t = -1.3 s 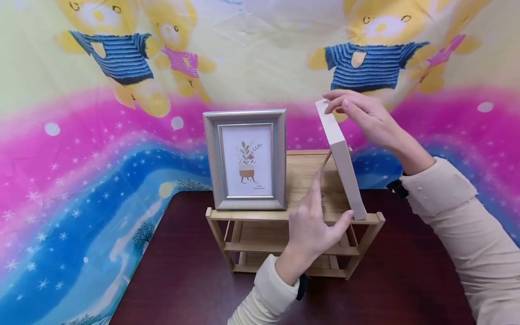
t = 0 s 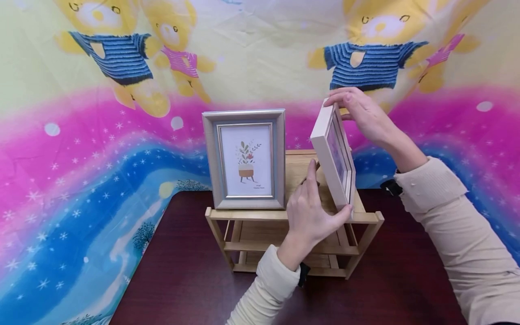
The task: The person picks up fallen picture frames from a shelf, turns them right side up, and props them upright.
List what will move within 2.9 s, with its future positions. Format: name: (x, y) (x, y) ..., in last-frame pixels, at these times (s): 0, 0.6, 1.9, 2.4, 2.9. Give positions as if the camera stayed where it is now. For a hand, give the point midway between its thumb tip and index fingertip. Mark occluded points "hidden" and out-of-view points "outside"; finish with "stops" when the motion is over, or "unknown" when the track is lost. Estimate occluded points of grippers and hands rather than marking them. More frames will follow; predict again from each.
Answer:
left hand: (336, 183) (328, 183) (310, 176) (308, 178) (313, 186)
right hand: (336, 100) (346, 98) (365, 103) (374, 107) (376, 110)

